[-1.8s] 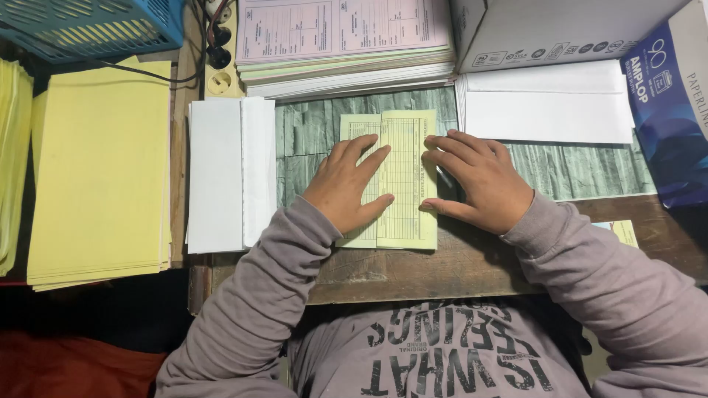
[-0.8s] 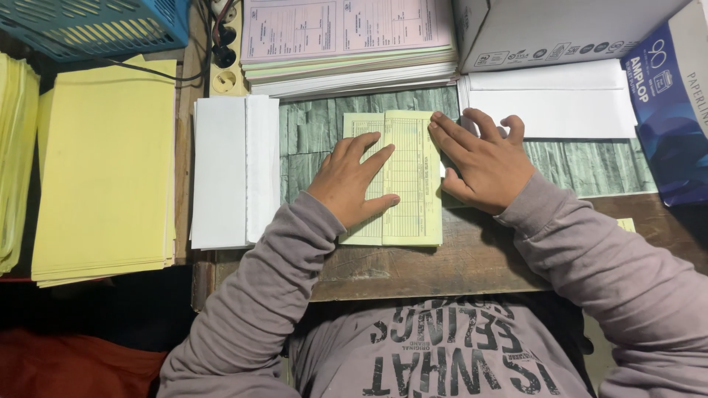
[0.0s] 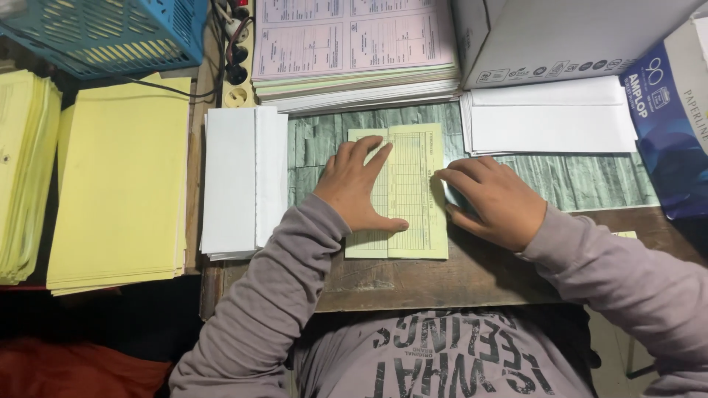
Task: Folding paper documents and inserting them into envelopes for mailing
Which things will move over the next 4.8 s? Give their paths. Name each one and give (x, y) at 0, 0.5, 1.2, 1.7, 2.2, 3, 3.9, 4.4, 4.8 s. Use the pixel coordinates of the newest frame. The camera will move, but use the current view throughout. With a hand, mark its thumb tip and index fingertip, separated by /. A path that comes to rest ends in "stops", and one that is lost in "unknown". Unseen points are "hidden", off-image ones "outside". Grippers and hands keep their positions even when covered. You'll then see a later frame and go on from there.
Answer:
yellow printed form: (400, 191) (404, 194) (440, 154) (400, 188) (420, 187) (421, 192) (423, 194) (422, 193) (418, 198)
left hand: (407, 227)/(388, 149) (411, 230)/(388, 142) (363, 150)/(360, 109) (369, 176)/(356, 163) (406, 190)/(412, 172) (415, 214)/(419, 165) (421, 230)/(423, 168) (424, 237)/(424, 167) (422, 240)/(418, 174)
right hand: (449, 208)/(436, 175) (441, 196)/(437, 152) (487, 168)/(487, 162) (452, 200)/(435, 186) (445, 207)/(433, 186) (440, 209)/(435, 171) (439, 212)/(432, 169) (440, 211)/(431, 172) (426, 183)/(405, 152)

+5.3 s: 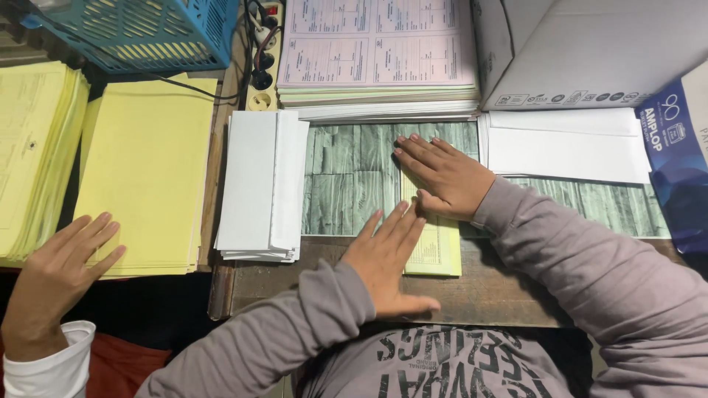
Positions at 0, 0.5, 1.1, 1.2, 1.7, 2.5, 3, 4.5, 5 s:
yellow printed form: (431, 219) (436, 214) (443, 192) (441, 193) (441, 201) (453, 210) (454, 208) (473, 219) (473, 219)
white envelope: (566, 145) (566, 145) (566, 145) (566, 145) (566, 145) (557, 147) (558, 150) (417, 169) (429, 180)
left hand: (440, 310)/(423, 222) (438, 279)/(417, 249) (438, 209)/(403, 161) (438, 200)/(407, 160) (430, 198)/(409, 143) (434, 202)/(414, 155) (438, 203)/(414, 153) (393, 169)/(396, 144) (415, 170)/(417, 146)
right hand: (417, 193)/(393, 152) (412, 188)/(400, 140) (438, 164)/(431, 119) (446, 152)/(438, 114) (520, 130)/(502, 116) (537, 150)/(532, 116) (539, 151)/(533, 119) (445, 171)/(447, 133) (412, 186)/(420, 153)

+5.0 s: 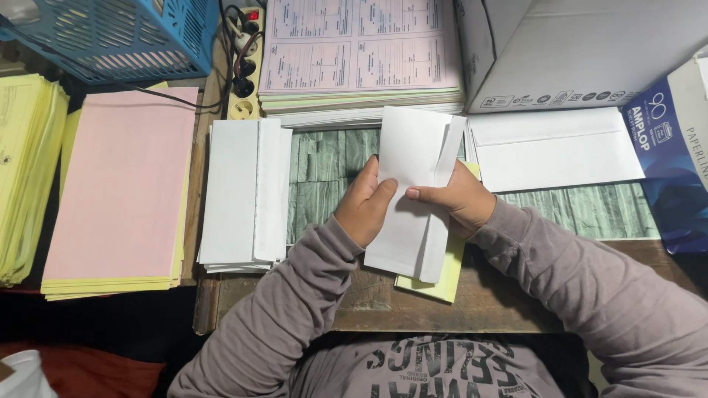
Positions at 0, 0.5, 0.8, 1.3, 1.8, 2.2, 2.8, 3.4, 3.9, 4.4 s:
yellow printed form: (451, 252) (451, 252) (451, 252) (451, 252) (451, 252) (451, 252) (451, 252) (451, 252) (451, 252) (440, 234)
white envelope: (412, 191) (399, 175) (405, 176) (406, 171) (398, 162) (397, 158) (407, 169) (402, 164) (411, 153) (369, 152)
left hand: (398, 181)/(400, 155) (386, 169)/(364, 139) (392, 176)/(385, 155) (391, 170)/(383, 150) (378, 158)/(374, 148) (376, 161)/(342, 111) (411, 210)/(381, 124) (381, 195)/(347, 112) (397, 205)/(381, 118) (372, 180)/(324, 109)
right hand: (395, 197)/(403, 162) (410, 186)/(413, 137) (401, 198)/(410, 145) (409, 198)/(412, 135) (431, 184)/(423, 137) (407, 182)/(414, 154) (399, 185)/(406, 175) (416, 182)/(418, 155) (423, 170)/(424, 151) (449, 204)/(421, 190)

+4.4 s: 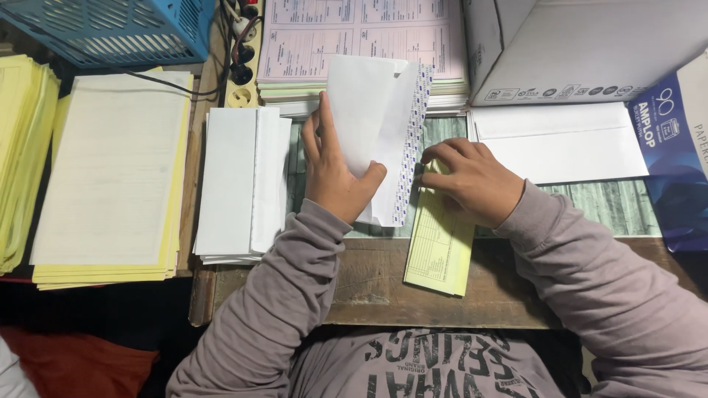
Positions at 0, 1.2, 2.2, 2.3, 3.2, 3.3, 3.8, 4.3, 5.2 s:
yellow printed form: (442, 224) (467, 123) (431, 146) (433, 148) (442, 149) (447, 150) (443, 152) (444, 156) (425, 165)
white envelope: (372, 139) (365, 138) (366, 134) (366, 135) (378, 132) (376, 133) (383, 134) (388, 135) (403, 148)
left hand: (373, 169)/(325, 95) (370, 162)/(316, 99) (387, 169)/(318, 96) (387, 170)/(318, 97) (398, 174)/(324, 94) (398, 177)/(324, 98) (405, 178)/(332, 98) (407, 181)/(338, 98) (421, 183)/(332, 101)
right hand: (450, 196)/(422, 181) (484, 166)/(427, 116) (428, 151)/(415, 162) (426, 154)/(418, 162) (436, 147)/(428, 145) (439, 145)/(431, 144) (428, 152)/(432, 154) (428, 157)/(434, 157) (424, 170)/(423, 178)

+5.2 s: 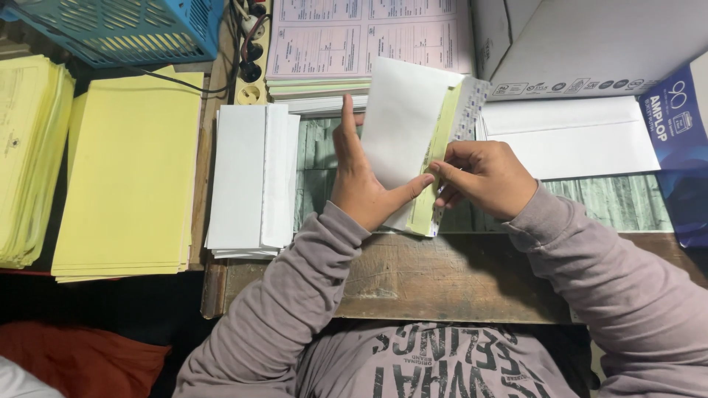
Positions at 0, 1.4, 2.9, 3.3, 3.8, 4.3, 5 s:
white envelope: (412, 144) (411, 151) (399, 178) (401, 183) (404, 179) (293, 147) (255, 185)
left hand: (430, 178)/(342, 97) (385, 151)/(371, 131) (396, 165)/(377, 140) (392, 166)/(372, 140) (425, 195)/(387, 126) (321, 198)/(283, 130) (305, 215)/(242, 145)
right hand: (432, 166)/(431, 174) (487, 124)/(460, 168) (444, 172)/(427, 154) (442, 182)/(424, 162) (437, 192)/(417, 163) (445, 176)/(428, 133) (432, 143)/(422, 128)

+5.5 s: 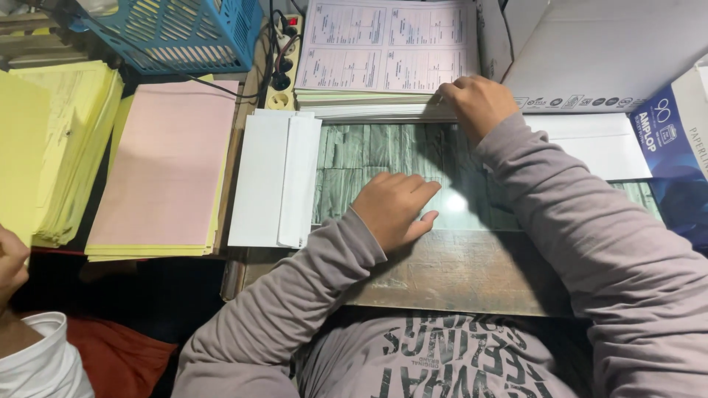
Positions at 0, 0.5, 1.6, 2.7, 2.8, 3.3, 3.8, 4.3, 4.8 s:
pink printed form: (386, 46) (384, 47) (383, 51) (408, 150) (399, 144) (475, 142) (459, 187) (444, 200) (433, 205)
left hand: (434, 215)/(433, 190) (428, 212)/(431, 195) (424, 187)/(420, 157) (384, 162)/(374, 152) (378, 140)/(370, 152) (419, 198)/(487, 175) (447, 233)/(445, 165) (405, 253)/(417, 188) (409, 253)/(413, 192)
right hand: (462, 102)/(449, 91) (474, 95)/(456, 94) (469, 82)/(461, 90) (421, 252)/(418, 229) (432, 239)/(422, 217) (557, 188)/(493, 153) (526, 189)/(540, 132) (537, 153)/(536, 148) (469, 219)/(458, 205)

